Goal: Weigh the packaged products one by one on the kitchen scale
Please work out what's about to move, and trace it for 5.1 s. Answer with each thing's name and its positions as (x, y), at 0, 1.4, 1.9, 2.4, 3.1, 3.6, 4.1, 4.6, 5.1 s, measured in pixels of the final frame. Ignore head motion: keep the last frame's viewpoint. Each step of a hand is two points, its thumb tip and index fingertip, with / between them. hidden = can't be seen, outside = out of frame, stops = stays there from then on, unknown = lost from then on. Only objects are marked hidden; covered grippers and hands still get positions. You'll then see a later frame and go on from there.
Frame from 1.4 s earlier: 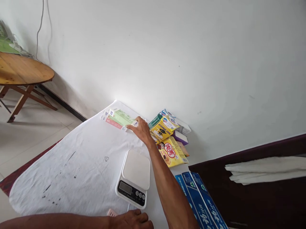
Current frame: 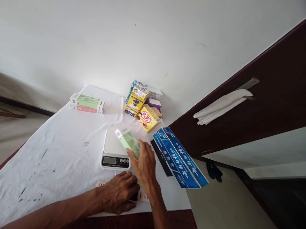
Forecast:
green and white toothpaste box: (129, 144) (161, 170) stops
green and white toothpaste box: (87, 102) (87, 102) (94, 104) (105, 107) (123, 142) (119, 140) (159, 162) (157, 158) (157, 158)
pink and white toothpaste box: (87, 109) (87, 109) (87, 109) (87, 109) (87, 109) (87, 109) (87, 109) (87, 109) (94, 107)
left hand: (135, 209)/(139, 194) (112, 167)/(118, 151) (89, 107)/(95, 98) (101, 113)/(104, 104) (120, 152)/(126, 134) (117, 150)/(125, 137) (155, 155)/(167, 152) (157, 153)/(166, 148) (97, 110)/(97, 105)
right hand: (128, 148)/(136, 140) (140, 166)/(138, 173) unknown

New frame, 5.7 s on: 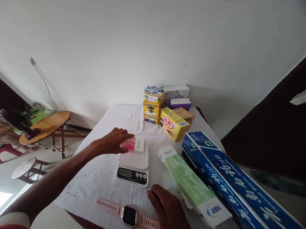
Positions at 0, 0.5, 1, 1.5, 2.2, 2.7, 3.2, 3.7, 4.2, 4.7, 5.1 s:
pink and white toothpaste box: (130, 145) (133, 153) (134, 152) (203, 188) (193, 181) (193, 181) (193, 181) (193, 181) (193, 181) (194, 181) (135, 150)
left hand: (126, 149)/(134, 139) (131, 155)/(138, 133) (128, 155)/(135, 145) (185, 179)/(207, 174) (157, 153)/(168, 141) (176, 161)/(185, 149) (192, 187)/(208, 158) (138, 170)/(154, 142) (170, 180)/(187, 159) (171, 173)/(183, 163) (127, 153)/(133, 145)
right hand: (149, 191)/(154, 204) (149, 191)/(155, 206) (150, 191)/(154, 205) (150, 193)/(155, 205) (149, 191)/(153, 203) (149, 189)/(152, 201) (151, 191)/(153, 202) (147, 187)/(154, 200) (145, 187)/(153, 198) (148, 188)/(155, 198) (149, 186)/(156, 197)

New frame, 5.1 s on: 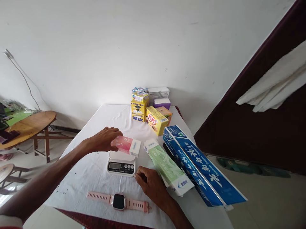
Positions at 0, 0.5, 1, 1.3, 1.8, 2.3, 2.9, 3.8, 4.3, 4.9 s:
green and white toothpaste box: (167, 166) (167, 166) (167, 166) (167, 166) (167, 166) (171, 168) (138, 142) (122, 145) (105, 116) (104, 116)
pink and white toothpaste box: (124, 144) (121, 145) (119, 138) (109, 120) (107, 119) (104, 120) stops
left hand: (117, 148)/(122, 140) (115, 148)/(120, 131) (114, 141)/(118, 133) (107, 123)/(107, 118) (106, 122)/(105, 116) (153, 164)/(170, 148) (132, 147)/(139, 136) (114, 151)/(122, 137) (100, 121)/(102, 113) (102, 123)/(104, 113)

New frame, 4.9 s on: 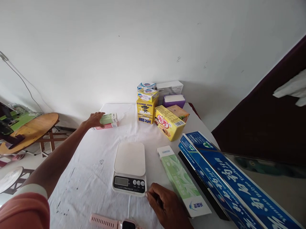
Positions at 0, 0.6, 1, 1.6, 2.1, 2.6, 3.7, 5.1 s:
green and white toothpaste box: (182, 179) (182, 179) (187, 188) (170, 176) (130, 159) (129, 160) (102, 113) (103, 114)
long blue toothpaste box: (229, 183) (229, 183) (229, 183) (229, 183) (229, 183) (229, 183) (229, 183) (270, 211)
left hand: (105, 127)/(106, 116) (109, 123)/(110, 109) (168, 172)/(190, 168) (152, 169)/(168, 160) (123, 165)/(130, 152) (122, 170)/(131, 149) (97, 119)/(100, 110) (229, 190)/(254, 181)
right hand: (147, 191)/(154, 203) (148, 192)/(154, 203) (148, 196)/(155, 204) (149, 198)/(155, 207) (148, 195)/(154, 206) (148, 194)/(154, 206) (147, 191)/(153, 203) (150, 197)/(157, 206)

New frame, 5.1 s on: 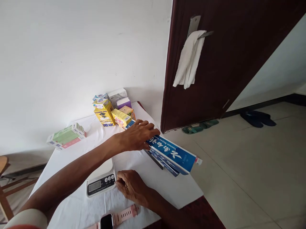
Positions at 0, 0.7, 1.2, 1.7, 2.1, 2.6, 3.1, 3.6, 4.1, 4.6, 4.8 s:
long blue toothpaste box: (165, 148) (93, 159) (89, 160) (71, 150) (64, 150) (55, 155) stops
long blue toothpaste box: (167, 163) (167, 163) (167, 163) (167, 163) (167, 163) (167, 163) (162, 152) (103, 150) (90, 160) (89, 160) (81, 157)
left hand: (150, 147)/(157, 137) (90, 166)/(92, 156) (87, 167)/(89, 147) (70, 158)/(72, 147) (62, 158)/(65, 148) (123, 145)/(127, 131) (146, 144)/(152, 140) (96, 155)/(99, 145) (82, 168)/(86, 155) (91, 168)/(94, 153) (80, 164)/(82, 151)

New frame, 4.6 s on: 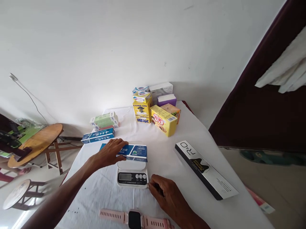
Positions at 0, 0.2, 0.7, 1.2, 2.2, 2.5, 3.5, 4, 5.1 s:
long blue toothpaste box: (126, 151) (119, 146) (100, 132) (94, 134) stops
black and white toothpaste box: (205, 169) (205, 169) (205, 169) (205, 169) (143, 148) (126, 155) (106, 136) (97, 127) (100, 127)
yellow snack box with red logo: (163, 120) (163, 120) (163, 120) (163, 120) (163, 120) (163, 120) (163, 120) (163, 120) (175, 122)
left hand: (124, 159)/(129, 146) (115, 151)/(118, 140) (97, 134)/(99, 127) (124, 135)/(127, 125) (136, 152)/(138, 146) (119, 158)/(121, 152) (104, 142)/(107, 136) (96, 131)/(97, 122) (167, 118)/(173, 113)

